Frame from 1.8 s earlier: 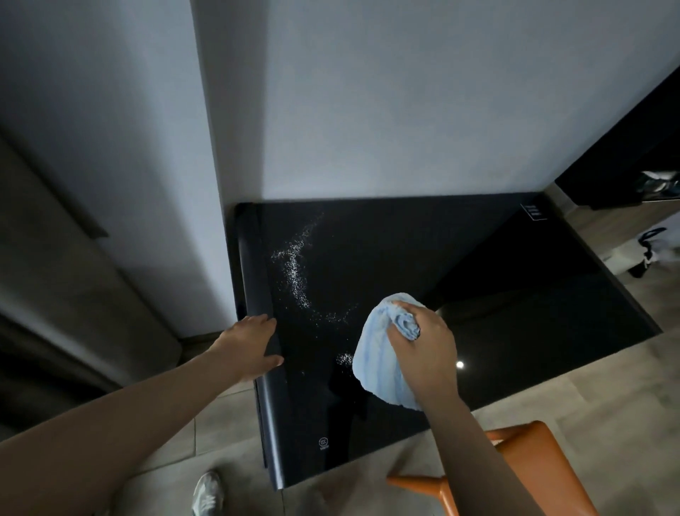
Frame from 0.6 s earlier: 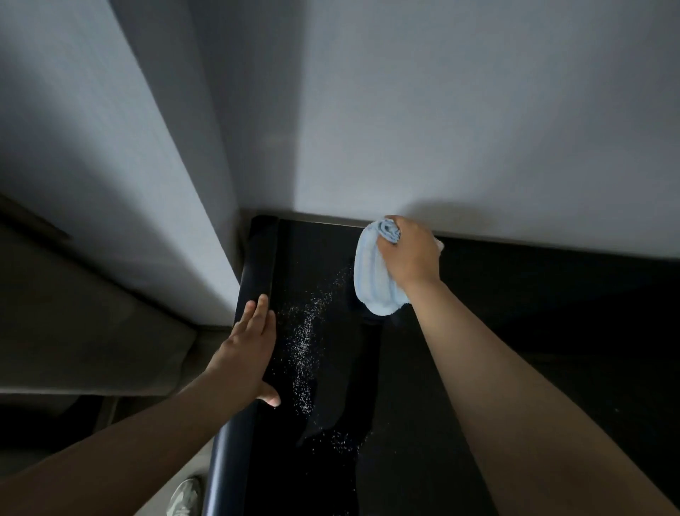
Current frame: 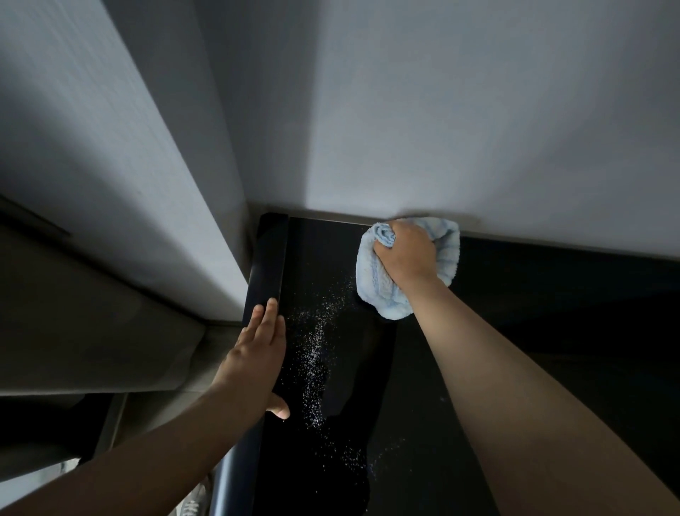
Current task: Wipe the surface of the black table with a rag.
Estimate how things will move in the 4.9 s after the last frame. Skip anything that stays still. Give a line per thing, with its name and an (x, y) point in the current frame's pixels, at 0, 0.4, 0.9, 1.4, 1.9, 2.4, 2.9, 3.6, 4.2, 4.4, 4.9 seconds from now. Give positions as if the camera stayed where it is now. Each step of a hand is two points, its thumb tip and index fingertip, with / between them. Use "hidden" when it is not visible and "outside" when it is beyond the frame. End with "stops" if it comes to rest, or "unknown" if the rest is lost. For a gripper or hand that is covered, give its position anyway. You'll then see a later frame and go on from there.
light blue rag: (406, 266) (408, 282) (411, 308) (415, 347) (419, 393) (421, 425) (423, 465) outside outside outside outside
left hand: (299, 407)/(283, 304) (298, 409)/(283, 305) (296, 411)/(280, 307) (294, 414)/(281, 308) (293, 417)/(280, 310) (303, 445)/(289, 350) outside/(266, 402) outside/(267, 406) outside/(271, 485) stops
right hand: (382, 238)/(382, 240) (384, 254)/(378, 251) (392, 277)/(384, 281) (390, 319)/(389, 300) (387, 368)/(389, 340) (387, 400)/(387, 368) (387, 442)/(387, 407) (385, 496)/(386, 457) outside outside outside

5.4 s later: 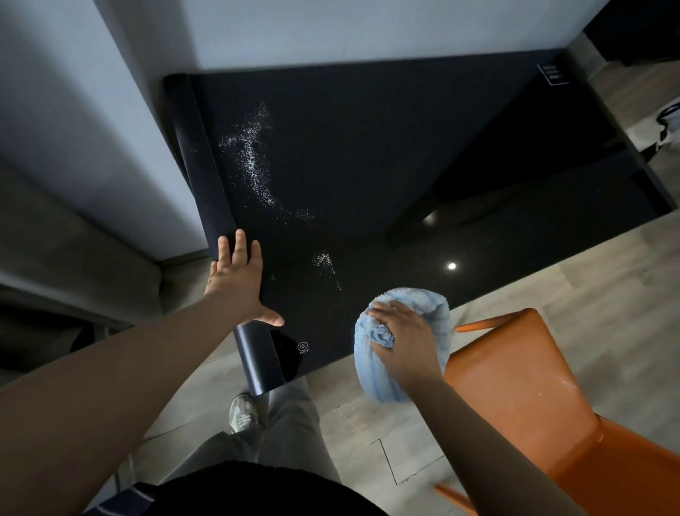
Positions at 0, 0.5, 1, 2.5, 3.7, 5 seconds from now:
light blue rag: (399, 343) (404, 414) (399, 331) (271, 92) (270, 90) (284, 132)
left hand: (283, 325)/(254, 238) (283, 325)/(255, 237) (277, 303)/(247, 230) (235, 193)/(200, 138) stops
right hand: (372, 339)/(371, 309) (392, 423)/(402, 400) (396, 307)/(397, 284) (241, 61)/(245, 58) (230, 98)/(249, 50) (263, 121)/(264, 113)

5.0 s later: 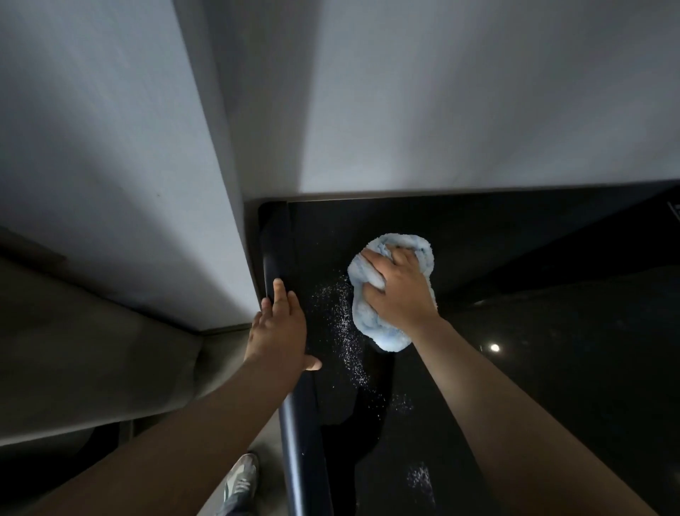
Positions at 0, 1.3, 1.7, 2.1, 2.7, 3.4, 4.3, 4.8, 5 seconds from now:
light blue rag: (390, 290) (420, 385) (427, 415) (437, 455) outside outside outside outside (414, 434)
left hand: (324, 362)/(290, 284) (343, 477)/(324, 374) (342, 482)/(326, 375) (339, 482)/(324, 373) outside/(337, 443) outside/(338, 447) outside (277, 491)/(266, 403) (247, 419)/(238, 340)
right hand: (370, 280)/(366, 258) (395, 375)/(393, 335) (400, 408)/(399, 362) (411, 448)/(408, 399) outside/(429, 479) outside outside (449, 515)/(446, 442) (397, 411)/(405, 345)

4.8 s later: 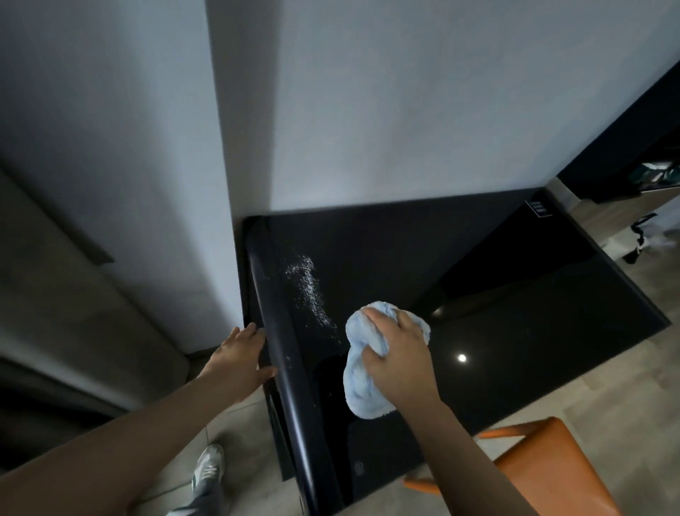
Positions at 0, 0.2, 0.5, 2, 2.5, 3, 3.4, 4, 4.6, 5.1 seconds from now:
light blue rag: (380, 356) (350, 310) (338, 258) (318, 244) (325, 257) (331, 272) (338, 289) (348, 322) (352, 340) (364, 369)
left hand: (278, 365)/(266, 323) (255, 327)/(244, 289) (256, 296)/(253, 266) (284, 293)/(268, 253) (283, 295)/(267, 254) (283, 295)/(268, 254) (282, 296)/(268, 255) (289, 316)/(281, 272) (295, 359)/(286, 299) (295, 359)/(288, 299)
right hand: (370, 340)/(367, 309) (340, 299)/(341, 267) (328, 249)/(326, 222) (304, 236)/(302, 231) (311, 246)/(309, 246) (318, 266)/(318, 263) (325, 284)/(325, 276) (335, 320)/(335, 301) (340, 331)/(338, 320) (352, 363)/(352, 344)

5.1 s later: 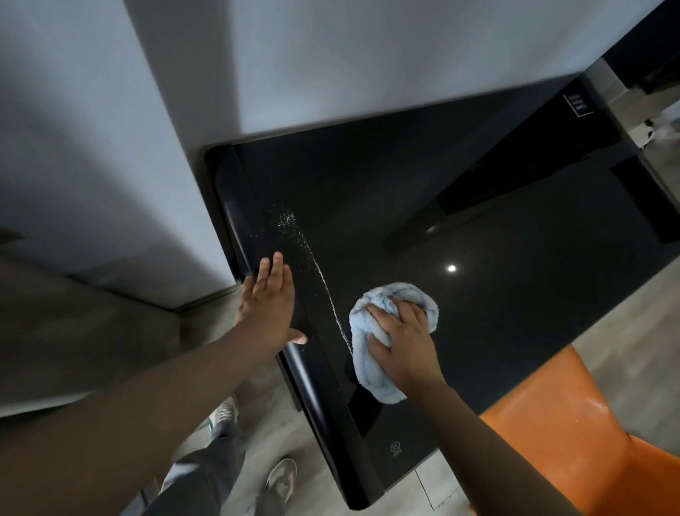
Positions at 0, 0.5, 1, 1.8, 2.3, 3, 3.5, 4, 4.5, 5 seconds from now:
light blue rag: (391, 339) (405, 369) (418, 398) (442, 461) outside (398, 307) (311, 166) (273, 167) (281, 188) (300, 236)
left hand: (305, 337)/(284, 261) (353, 419)/(317, 327) (348, 425)/(316, 330) (344, 424)/(315, 331) (350, 425)/(333, 356) (273, 329)/(252, 272) (237, 262)/(219, 231) (219, 254)/(199, 226) (223, 259)/(205, 237) (245, 269)/(231, 212)
right hand: (377, 335)/(372, 309) (391, 361)/(386, 339) (401, 393)/(397, 363) (421, 473)/(422, 434) (451, 495)/(449, 456) (385, 287)/(379, 235) (301, 139)/(302, 119) (249, 156)/(241, 134) (255, 183)/(251, 167) (277, 242)/(273, 219)

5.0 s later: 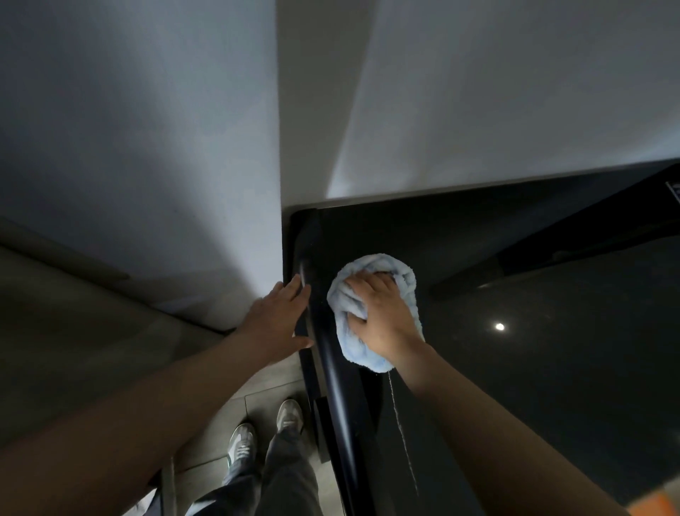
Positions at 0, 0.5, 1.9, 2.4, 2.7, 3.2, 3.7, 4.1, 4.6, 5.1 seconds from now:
light blue rag: (373, 311) (388, 358) outside outside outside (428, 440) (342, 254) (328, 238) (331, 255) (339, 317)
left hand: (315, 338)/(310, 277) (322, 365)/(331, 304) (352, 492)/(363, 421) outside/(366, 481) outside/(361, 481) (309, 454)/(296, 400) (256, 355)/(246, 326) (260, 349)/(247, 326) (253, 357)/(249, 329) (256, 390)/(248, 356)
right hand: (349, 313)/(348, 289) (363, 359)/(361, 336) outside outside outside (411, 436)/(432, 379) (332, 236)/(332, 213) (306, 218)/(311, 206) (308, 246)/(308, 231) (315, 313)/(315, 284)

